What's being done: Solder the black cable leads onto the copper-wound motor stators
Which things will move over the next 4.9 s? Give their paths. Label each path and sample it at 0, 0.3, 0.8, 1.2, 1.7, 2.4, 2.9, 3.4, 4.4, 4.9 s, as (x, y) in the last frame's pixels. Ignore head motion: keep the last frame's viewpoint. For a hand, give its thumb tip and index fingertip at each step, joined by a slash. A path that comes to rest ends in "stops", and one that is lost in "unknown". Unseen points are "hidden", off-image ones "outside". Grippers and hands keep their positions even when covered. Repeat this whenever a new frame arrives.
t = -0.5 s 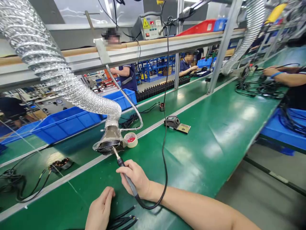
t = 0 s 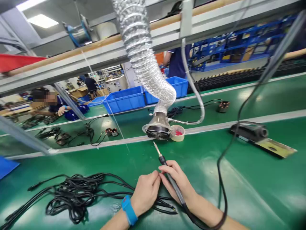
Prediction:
soldering iron: (168, 173) (165, 174) (162, 173) (160, 172) (161, 172) (160, 171) (162, 173) stops
left hand: (159, 176)/(161, 184) (156, 178)/(158, 184) (154, 177)/(156, 181) (154, 178)/(154, 183) (154, 178)/(154, 182) (155, 179)/(155, 181) (156, 179)/(157, 181) (156, 176)/(156, 177) (156, 175)/(155, 176) (154, 173)/(155, 171)
right hand: (164, 175)/(159, 168) (161, 176)/(155, 169) (158, 174)/(152, 169) (155, 173)/(152, 168) (156, 173)/(153, 168) (156, 173)/(152, 168) (158, 174)/(152, 168) (160, 177)/(152, 170) (161, 174)/(152, 169) (160, 173)/(153, 167)

